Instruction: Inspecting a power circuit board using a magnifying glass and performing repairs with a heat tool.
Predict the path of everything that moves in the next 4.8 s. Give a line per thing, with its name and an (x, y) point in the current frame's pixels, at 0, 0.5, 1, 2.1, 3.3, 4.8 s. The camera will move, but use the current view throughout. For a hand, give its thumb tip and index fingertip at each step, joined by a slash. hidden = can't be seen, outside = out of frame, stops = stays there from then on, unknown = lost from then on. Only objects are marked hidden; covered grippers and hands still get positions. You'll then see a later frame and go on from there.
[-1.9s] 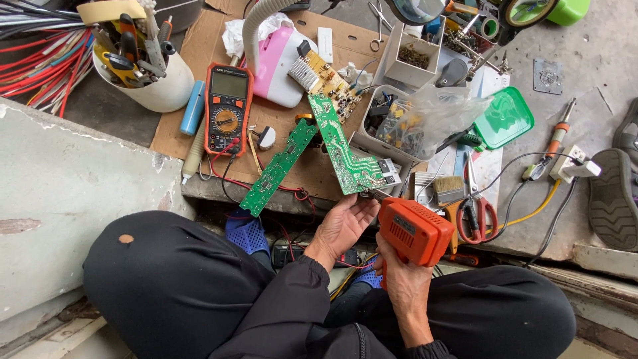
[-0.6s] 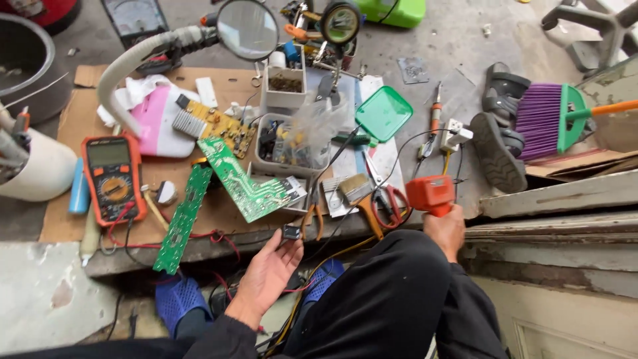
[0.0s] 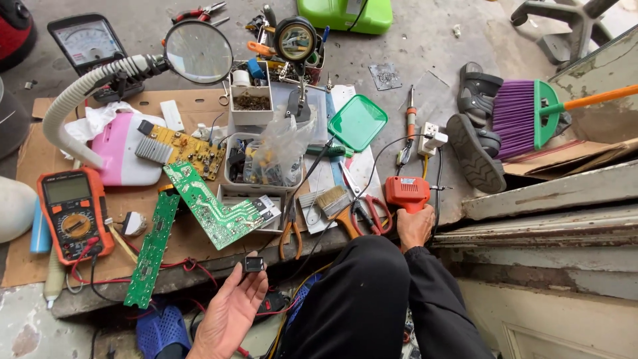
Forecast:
small black box capacitor: (253, 264) (211, 253) outside outside outside outside
narrow green circuit board: (153, 249) (153, 249) (153, 249) (153, 249) (153, 249) (164, 209)
orange multimeter's rotary dial: (75, 225) (75, 225) (75, 225) (90, 191) (83, 205) (83, 205)
left hand: (239, 269)/(257, 258) (194, 264)/(208, 242) outside outside outside outside
right hand: (405, 209)/(422, 207) (419, 188)/(433, 175) (177, 248)/(181, 230) (89, 195)/(101, 208) (171, 234)/(171, 248) (177, 242)/(177, 246)

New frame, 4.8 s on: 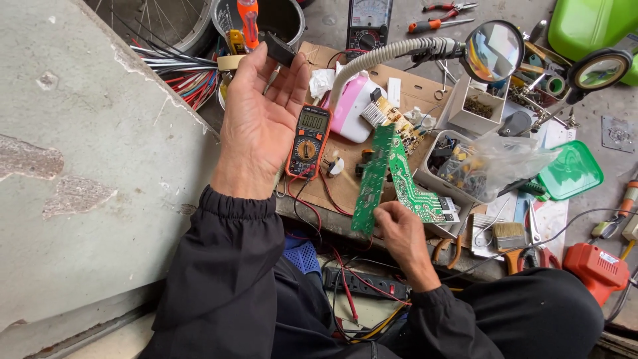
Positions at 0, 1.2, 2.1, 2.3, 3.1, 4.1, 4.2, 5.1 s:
small black box capacitor: (279, 50) (274, 52) hidden hidden (286, 174) hidden hidden (381, 227)
narrow green circuit board: (373, 179) (402, 152) stops
red and black multimeter probes with leads: (350, 299) (347, 302) (348, 318) (349, 320) (549, 288) (438, 286) (434, 281) (422, 235)
left hand: (259, 52)/(281, 49) (251, 55)/(276, 45) (329, 232)/(330, 238) (291, 201)/(306, 198) (271, 161)/(279, 159) (470, 320)/(468, 335) (465, 314)/(474, 321) (370, 233)/(382, 213)
right hand: (376, 212)/(372, 215) (330, 235)/(323, 247) (352, 203)/(341, 200) (363, 231)/(353, 219) (616, 344)/(589, 340) outside outside (434, 252)/(420, 246)

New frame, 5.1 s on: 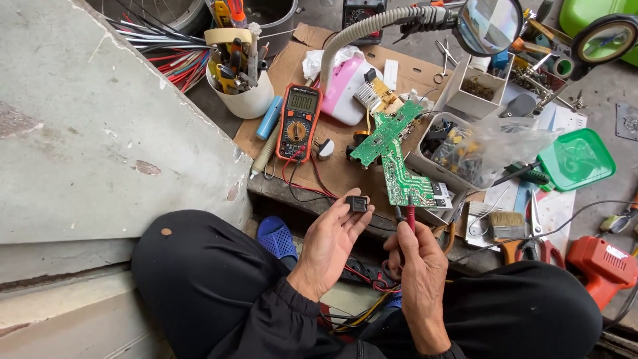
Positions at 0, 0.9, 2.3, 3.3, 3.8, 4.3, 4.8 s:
small black box capacitor: (357, 203) (362, 212) (365, 215) (366, 218) (357, 213) (367, 217) (367, 218)
red and black multimeter probes with leads: (406, 219) (385, 227) (388, 226) (386, 227) (389, 232) (383, 232) (383, 233)
left hand: (344, 208)/(360, 191) (350, 207)/(362, 198) (362, 222)/(366, 204) (362, 224)/(362, 203) (356, 219)/(352, 199) (369, 232)/(364, 205) (369, 233)/(364, 207)
right hand: (407, 227)/(395, 223) (384, 234)/(379, 231) (391, 233)/(384, 230) (385, 235)/(377, 228) (397, 239)/(394, 213) (385, 239)/(374, 223) (384, 237)/(373, 224)

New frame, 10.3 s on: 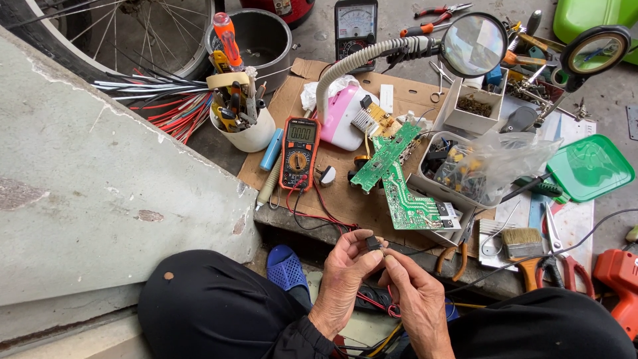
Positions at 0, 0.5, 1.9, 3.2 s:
small black box capacitor: (372, 242) (372, 243) (368, 238) (363, 233)
red and black multimeter probes with leads: (387, 254) (387, 255) (400, 263) (369, 271)
left hand: (375, 259)/(371, 235) (375, 259)/(371, 235) (364, 242)/(367, 229) (359, 239)/(361, 225)
right hand: (391, 264)/(380, 253) (391, 263)/(379, 253) (386, 263)/(392, 249) (366, 278)/(370, 278)

